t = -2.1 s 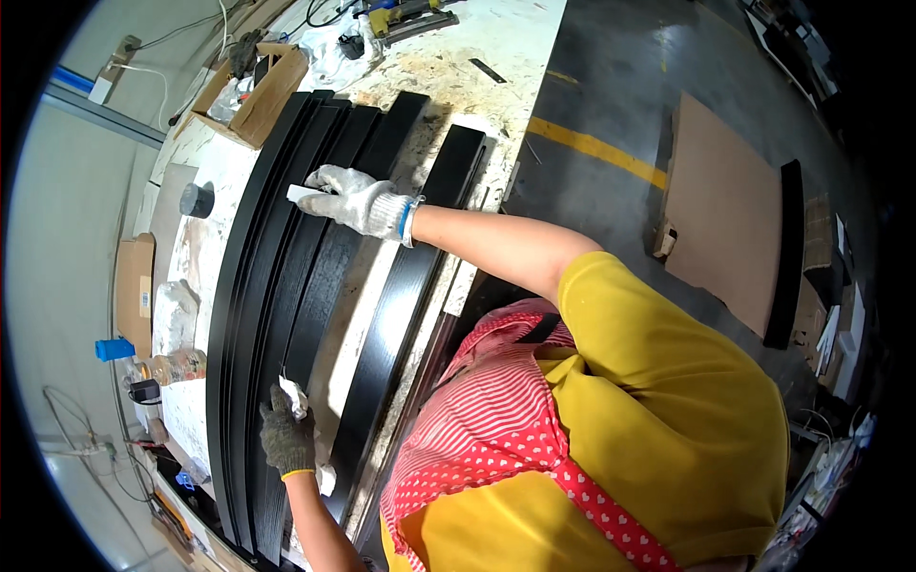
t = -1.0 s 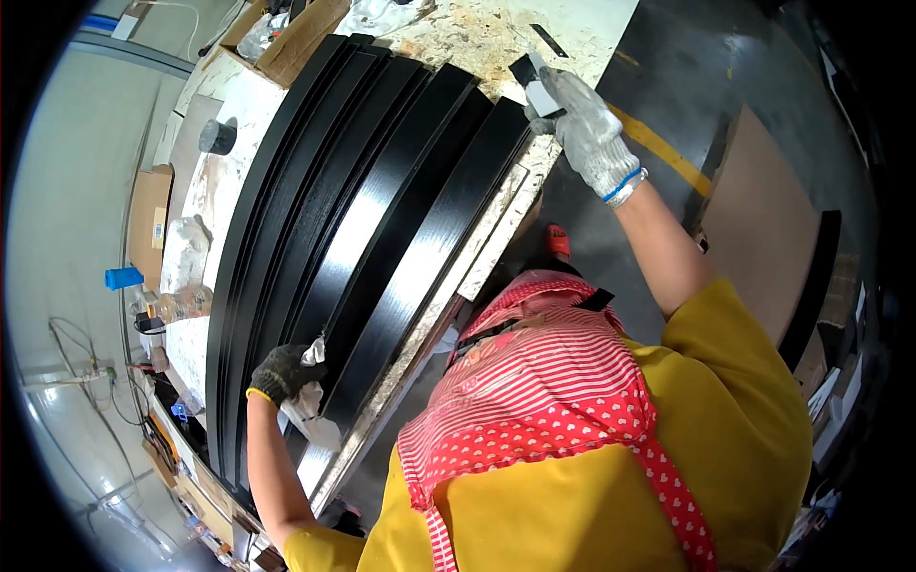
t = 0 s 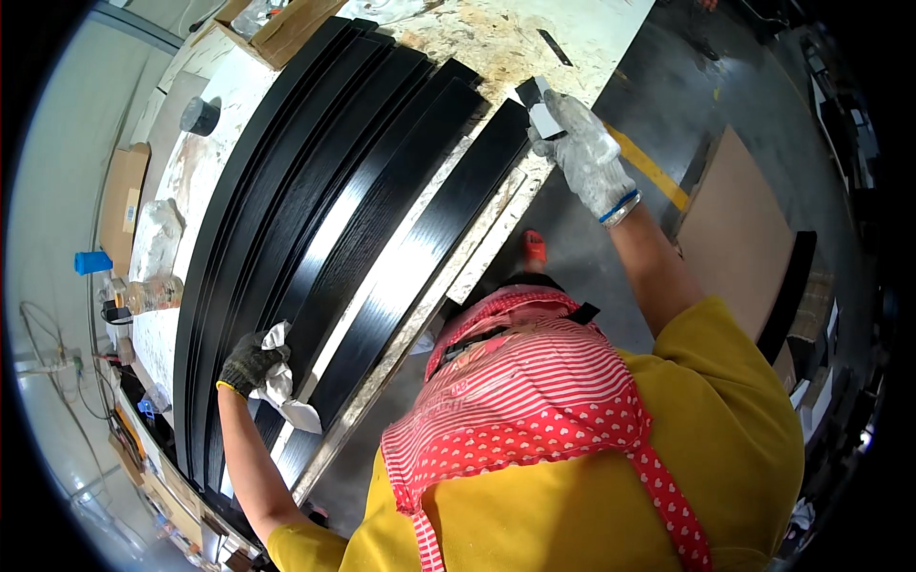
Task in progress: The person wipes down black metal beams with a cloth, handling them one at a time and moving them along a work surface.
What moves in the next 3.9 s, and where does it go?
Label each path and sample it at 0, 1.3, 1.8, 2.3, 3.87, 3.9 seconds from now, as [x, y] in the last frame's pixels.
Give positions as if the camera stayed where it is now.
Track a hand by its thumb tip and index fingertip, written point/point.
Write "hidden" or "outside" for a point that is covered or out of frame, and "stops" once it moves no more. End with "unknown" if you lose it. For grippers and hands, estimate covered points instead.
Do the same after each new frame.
white cloth: [285, 385] [306, 410] [310, 408] [322, 406] [317, 456] [313, 455]
grey sanding block: [540, 109] [483, 36] [500, 29] [514, 29] [438, 98] [451, 88]
long black beam: [351, 265] [376, 253] [376, 252] [391, 266] [354, 362] [359, 347]
left hand: [286, 354]/[279, 349] [295, 394]/[286, 376] [299, 399]/[289, 380] [315, 409]/[307, 391] [318, 429]/[287, 413] [308, 432]/[278, 416]
right hand: [554, 97]/[540, 106] [506, 22]/[489, 27] [514, 20]/[498, 23] [521, 41]/[510, 25] [452, 92]/[444, 88] [453, 82]/[446, 79]

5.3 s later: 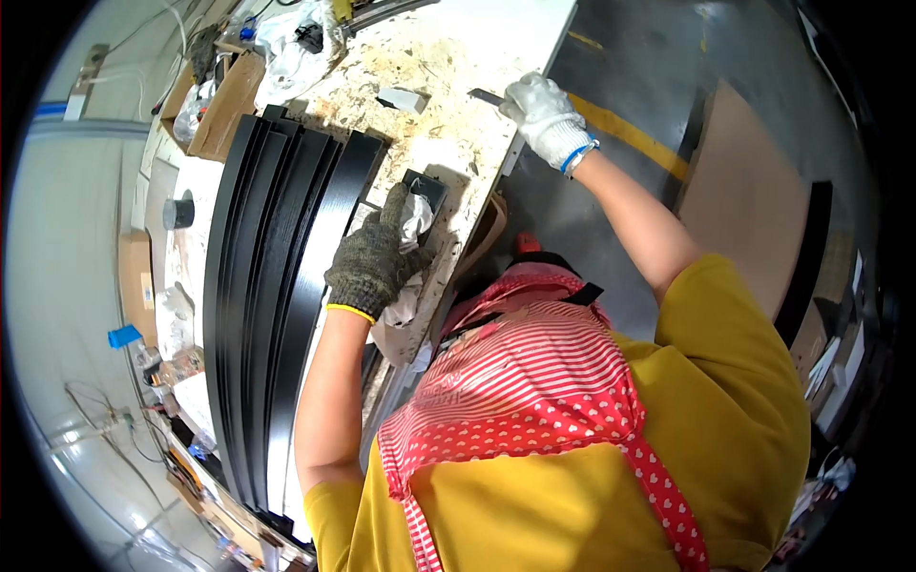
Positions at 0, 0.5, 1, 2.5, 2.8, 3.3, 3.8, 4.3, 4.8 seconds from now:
white cloth: [408, 265] [389, 237] [370, 234] [382, 241] [382, 239] [378, 240] stops
thin metal blade: [487, 97] [515, 146] [464, 188] [459, 189] [455, 186] [453, 195] [444, 193] [480, 175] [452, 181]
long black beam: [366, 357] [359, 336] [351, 331] stops
left hand: [424, 254]/[397, 189] [436, 193]/[421, 166] [418, 184]/[407, 160] [438, 183]/[412, 160] [445, 190]/[420, 164] [443, 193]/[419, 162] [426, 182]/[412, 163] [417, 180]/[414, 162] [418, 179]/[418, 166]
right hand: [506, 102]/[513, 100] [507, 168]/[509, 154] [452, 201]/[447, 209] [445, 200]/[444, 206] [440, 201]/[442, 206] [443, 207]/[443, 208] [434, 206]/[438, 208] [465, 194]/[462, 200] [445, 197]/[442, 208]

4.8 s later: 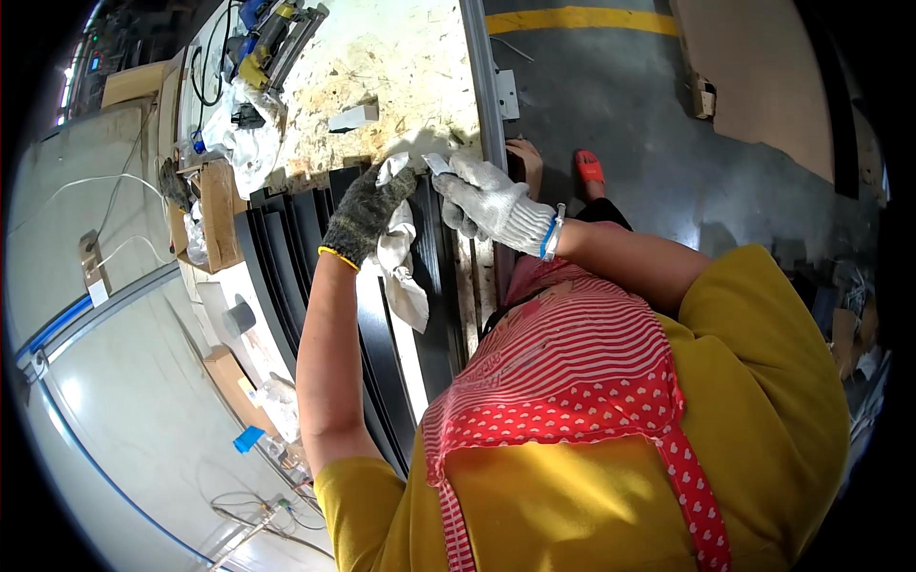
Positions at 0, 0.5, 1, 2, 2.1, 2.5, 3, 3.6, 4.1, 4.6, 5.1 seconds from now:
white cloth: [399, 257] [353, 285] [421, 406] [422, 444] [425, 443] [411, 455] [465, 476] [470, 472] [462, 461] [436, 371] [439, 386]
grey sanding block: [352, 117] [352, 117] [351, 114] [340, 68] [336, 72] [349, 58] [368, 39] [375, 35] hidden hidden hidden
thin metal blade: [437, 164] [408, 52] [402, 45] stops
long black beam: [437, 347] [486, 376] [486, 376] [486, 376] [486, 376] [486, 376] hidden hidden hidden hidden hidden
long black beam: [378, 347] [378, 347] [396, 346] [410, 388] [411, 379] [403, 434] [468, 414] [467, 412] [453, 421] [452, 422] [454, 433]
left hand: [408, 181]/[404, 168] [292, 245]/[296, 236] [414, 399]/[384, 396] [434, 445]/[405, 443] [439, 445]/[408, 442] [427, 457]/[398, 455] [471, 459]/[444, 456] [479, 456]/[447, 454] [459, 414]/[426, 417] [428, 319]/[422, 316] [450, 333]/[425, 330]
right hand: [438, 184]/[443, 195] [428, 87]/[419, 55] [351, 117]/[356, 95] [347, 60]/[352, 60] [342, 61]/[345, 64] [264, 78]/[252, 67] [361, 35]/[377, 31] [375, 35]/[378, 38] [273, 83]/[275, 86] [290, 105]/[290, 138] [310, 103]/[308, 125]

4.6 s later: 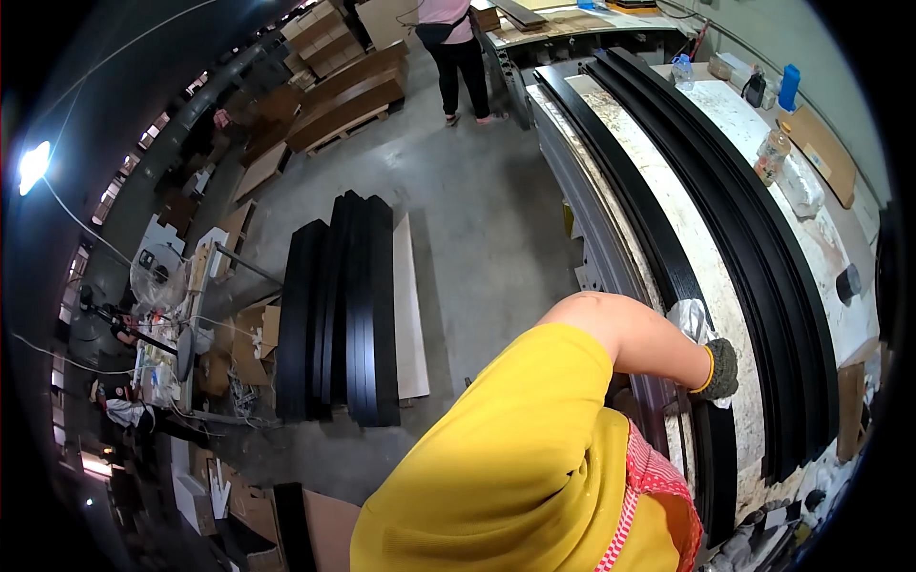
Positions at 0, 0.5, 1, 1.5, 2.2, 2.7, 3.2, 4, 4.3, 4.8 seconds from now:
white cloth: [696, 329] [694, 321] [671, 310] [687, 372] [678, 376] [671, 371] [601, 191] [606, 193] [609, 202] [565, 133]
grey sanding block: hidden hidden [759, 546] [728, 549] [698, 559] [701, 543] [707, 510] [714, 428] [690, 360] [683, 318]
long black beam: [673, 279] [670, 272] [688, 358] [725, 432] [723, 435] [716, 418] [707, 371] [703, 344] [693, 309] [679, 284]
left hand: [710, 391]/[714, 386] [693, 387]/[712, 378] [685, 388]/[702, 375] [681, 380]/[712, 360] [688, 380]/[715, 362] [687, 383]/[723, 364] [623, 210]/[657, 194] [622, 208]/[656, 195] [626, 217]/[657, 201] [581, 146]/[611, 131]
right hand: [772, 541]/[780, 516] [764, 535]/[771, 516] [733, 555]/[753, 551] [717, 555]/[735, 546] [689, 555]/[709, 563] [695, 531]/[707, 541] [696, 501]/[702, 503] [698, 423]/[709, 428] [675, 364]/[689, 362] [670, 320]/[680, 319]

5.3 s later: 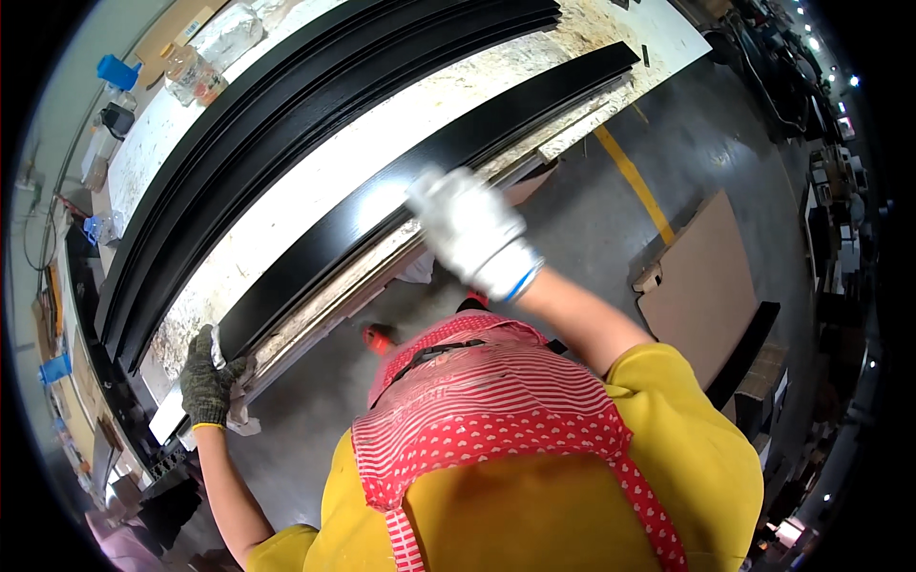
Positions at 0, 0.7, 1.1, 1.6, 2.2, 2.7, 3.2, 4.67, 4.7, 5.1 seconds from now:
white cloth: [233, 389] [213, 402] [193, 432] [196, 431] [170, 443] [173, 453] [210, 449] [189, 456] [188, 450] [203, 409]
grey sanding block: [426, 190] [318, 281] [249, 355] [216, 384] [210, 391] [168, 451] [152, 433] [219, 305] [215, 308] [318, 202]
long black beam: [375, 204] [290, 275] [291, 276] [239, 328] [196, 378] [192, 385] [191, 384] [197, 377] [199, 374] [270, 298]
left hand: [243, 365]/[206, 327] [219, 383]/[188, 343] [198, 409]/[169, 375] [196, 410]/[165, 376] [180, 435]/[158, 400] [173, 440]/[155, 414] [218, 456]/[197, 428] [191, 447]/[179, 421] [191, 442]/[178, 414] [213, 405]/[199, 372]
right hand: [429, 212]/[427, 191] [328, 301]/[319, 275] [268, 357]/[263, 348] [227, 387]/[221, 375] [212, 404]/[207, 393] [179, 462]/[170, 447] [152, 429]/[147, 424] [219, 328]/[226, 317] [217, 329]/[223, 318] [304, 228]/[319, 218]

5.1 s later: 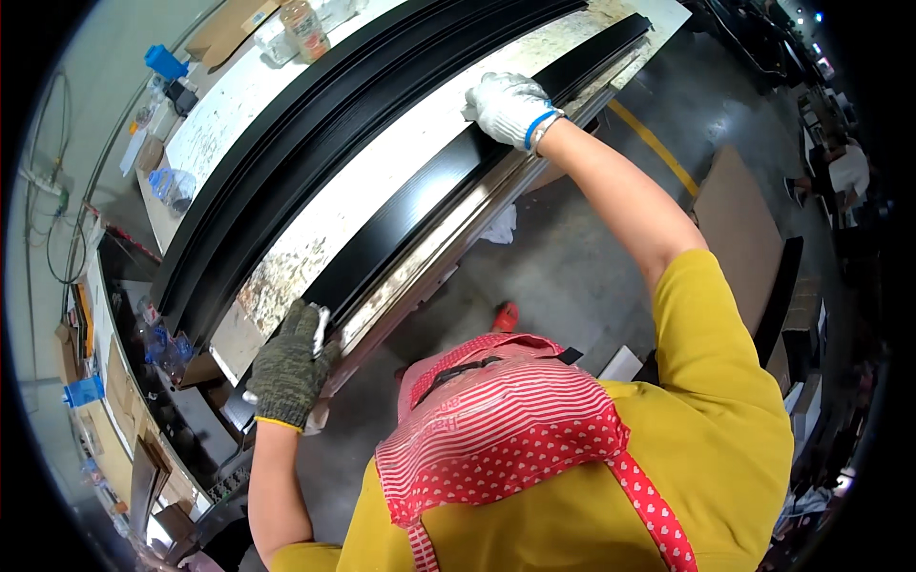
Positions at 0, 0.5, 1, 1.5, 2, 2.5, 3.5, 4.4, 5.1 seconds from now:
white cloth: [318, 357] [407, 241] [464, 165] [499, 146] [490, 143] [481, 150] [499, 134] [496, 130] [508, 143]
grey sanding block: [474, 104] [537, 58] [555, 37] [598, 27] [632, 10] [623, 16] [616, 12] [622, 7] [636, 15]
long black beam: [434, 186] [495, 126] [537, 92] [555, 86] [564, 80] [554, 86] [541, 99] [473, 167] [501, 152]
left hand: [335, 346]/[312, 312] [428, 244]/[407, 223] [480, 175]/[469, 149] [517, 152]/[477, 117] [516, 155]/[469, 122] [503, 168]/[462, 129] [521, 145]/[483, 115] [514, 113]/[500, 106] [537, 129]/[514, 118]
right hand: [463, 125]/[469, 123] [526, 71]/[533, 72] [558, 43]/[559, 45] [603, 38]/[599, 40] [636, 17]/[634, 18] [632, 17]/[629, 15] [624, 12]/[611, 8] [634, 15]/[625, 5] [639, 22]/[636, 12]

